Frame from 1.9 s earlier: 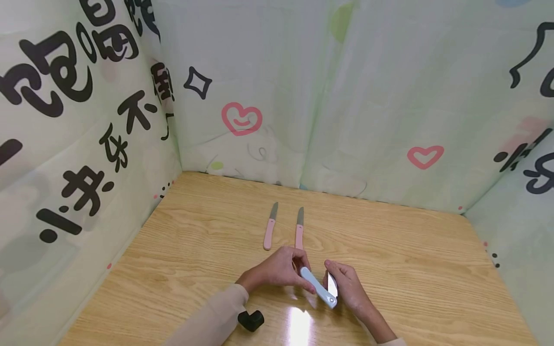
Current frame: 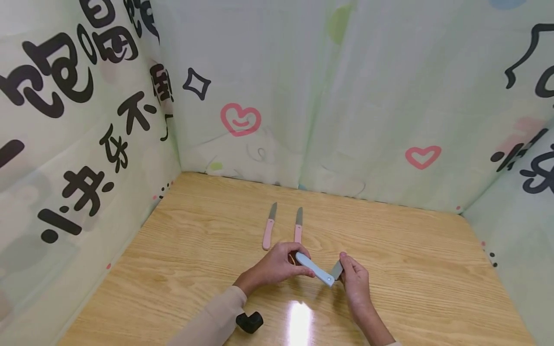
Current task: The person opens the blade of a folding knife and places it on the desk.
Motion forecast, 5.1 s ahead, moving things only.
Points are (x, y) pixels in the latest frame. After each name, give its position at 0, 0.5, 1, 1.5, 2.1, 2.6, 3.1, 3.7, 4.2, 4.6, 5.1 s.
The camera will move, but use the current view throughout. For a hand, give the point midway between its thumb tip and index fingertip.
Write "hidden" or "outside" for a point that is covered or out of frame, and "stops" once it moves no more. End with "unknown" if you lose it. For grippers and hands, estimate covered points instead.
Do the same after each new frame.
blue folding knife: (322, 273) (322, 270) (322, 263) (322, 253) (320, 246) (319, 256) (319, 257) (317, 247) (322, 237) (320, 237) (325, 239)
left hand: (318, 266) (317, 263) (316, 258) (315, 249) (314, 241) (316, 255) (319, 261) (324, 256) (318, 256) (313, 253) (311, 249)
right hand: (348, 260) (350, 258) (356, 258) (352, 255) (352, 253) (351, 252) (341, 252) (322, 259) (324, 247) (328, 245) (333, 246)

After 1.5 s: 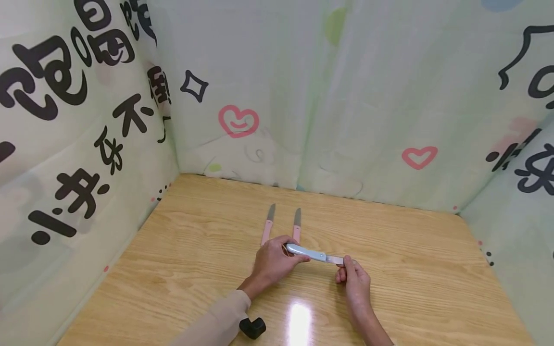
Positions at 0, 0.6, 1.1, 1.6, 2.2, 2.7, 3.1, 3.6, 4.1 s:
blue folding knife: (318, 256) (316, 249) (315, 259) (315, 260) (313, 250) (319, 240) (317, 240) (322, 242) (323, 243)
left hand: (311, 252) (310, 244) (312, 258) (315, 264) (320, 259) (314, 259) (309, 256) (307, 252) (306, 257)
right hand: (348, 258) (348, 256) (348, 255) (338, 255) (318, 262) (321, 250) (325, 248) (330, 249) (331, 250)

